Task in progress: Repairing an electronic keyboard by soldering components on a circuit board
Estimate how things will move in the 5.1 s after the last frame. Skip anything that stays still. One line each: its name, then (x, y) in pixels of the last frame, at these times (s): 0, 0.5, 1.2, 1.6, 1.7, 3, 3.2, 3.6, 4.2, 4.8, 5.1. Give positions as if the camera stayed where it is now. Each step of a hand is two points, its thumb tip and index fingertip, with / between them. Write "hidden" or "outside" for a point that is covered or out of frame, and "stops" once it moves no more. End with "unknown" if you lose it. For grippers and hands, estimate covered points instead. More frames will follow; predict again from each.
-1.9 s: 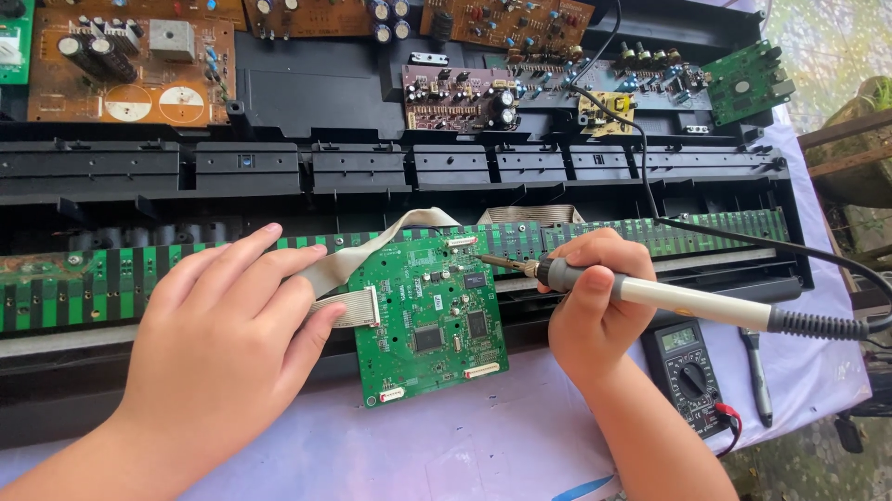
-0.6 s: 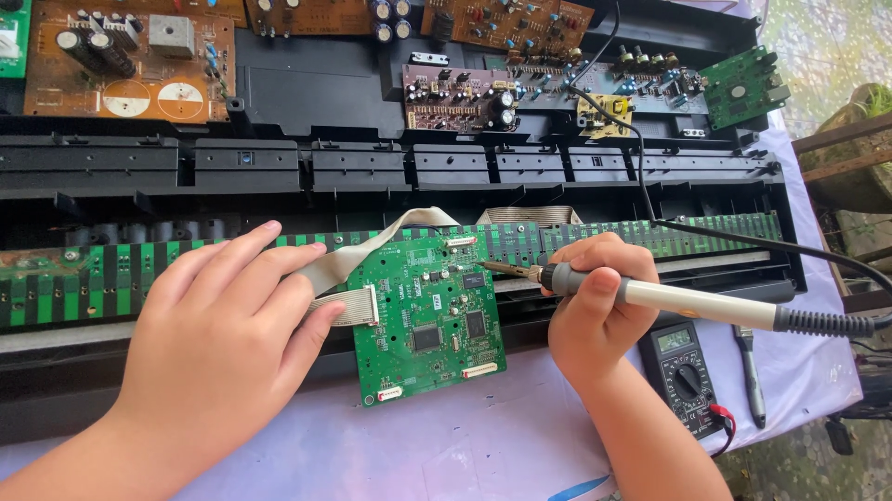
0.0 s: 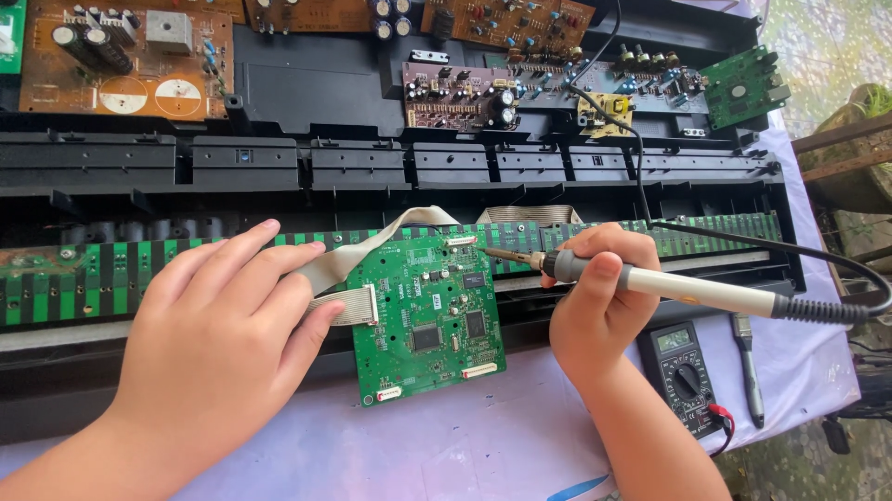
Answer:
white and gray soldering iron: (673, 287) (668, 294) (654, 297) (650, 291) (657, 288) (634, 302) (636, 299) (647, 286) (634, 256) (642, 247) (642, 247)
right hand: (609, 260)/(587, 255) (606, 270)/(585, 259) (584, 286)/(563, 266) (583, 278)/(562, 264) (593, 275)/(569, 262) (559, 307)/(542, 277) (561, 300)/(544, 274) (582, 288)/(558, 262) (575, 265)/(547, 248) (583, 244)/(557, 243) (583, 245)/(557, 244)

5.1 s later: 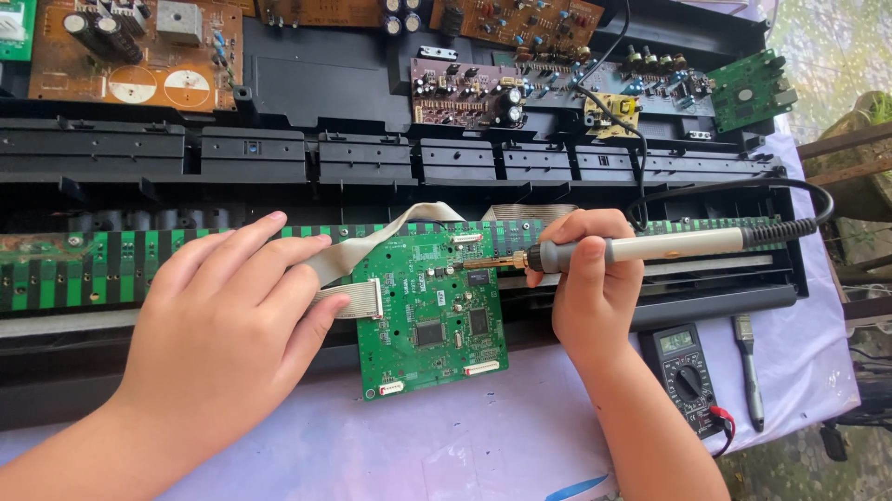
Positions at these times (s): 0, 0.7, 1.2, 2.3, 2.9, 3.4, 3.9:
white and gray soldering iron: (649, 246) (668, 266) (672, 276) (685, 265) (668, 264) (668, 272) (665, 274)
right hand: (591, 243)/(564, 242) (606, 247)/(579, 241) (614, 259)/(585, 243) (636, 241)/(599, 245) (603, 241)/(579, 242) (604, 250)/(580, 250) (600, 250)/(578, 247)

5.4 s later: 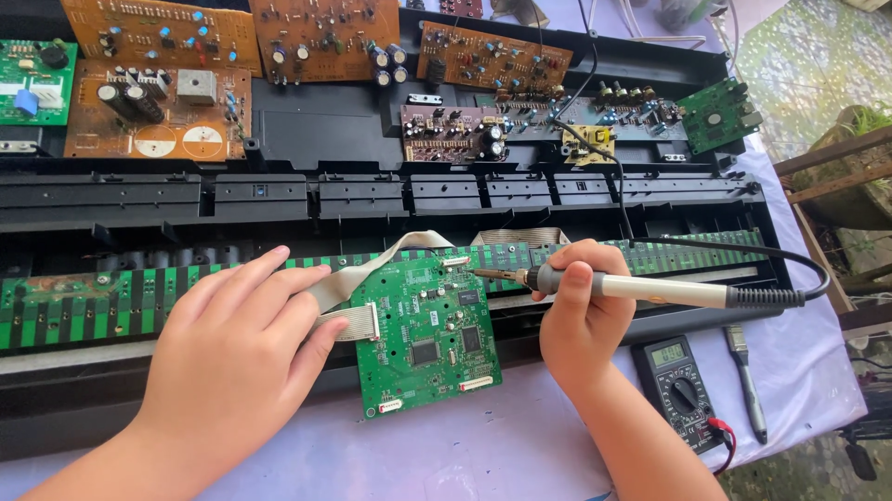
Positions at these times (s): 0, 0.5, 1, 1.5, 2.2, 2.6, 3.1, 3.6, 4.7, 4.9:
right hand: (582, 266)/(560, 268) (584, 269)/(560, 271) (592, 262)/(567, 267) (594, 262)/(567, 268) (595, 259)/(567, 267) (593, 258)/(567, 262) (601, 264)/(570, 271) (594, 264)/(568, 272) (587, 266)/(561, 267) (586, 267)/(561, 267)

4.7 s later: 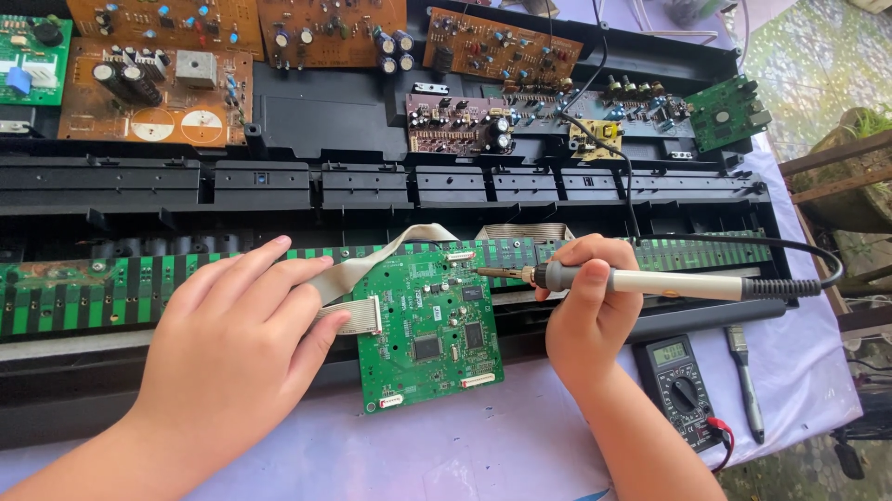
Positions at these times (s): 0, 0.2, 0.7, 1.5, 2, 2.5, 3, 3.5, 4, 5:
white and gray soldering iron: (651, 283) (649, 282) (653, 283) (652, 282) (652, 287) (650, 288) (623, 305) (621, 308) (620, 324) (601, 324)
right hand: (598, 264)/(569, 264) (597, 265)/(570, 265) (600, 263)/(572, 265) (596, 265)/(572, 262) (596, 272)/(571, 267) (598, 280)/(568, 277) (557, 301)/(539, 281) (554, 305)/(537, 285) (522, 316)/(531, 289) (512, 341)/(508, 310)

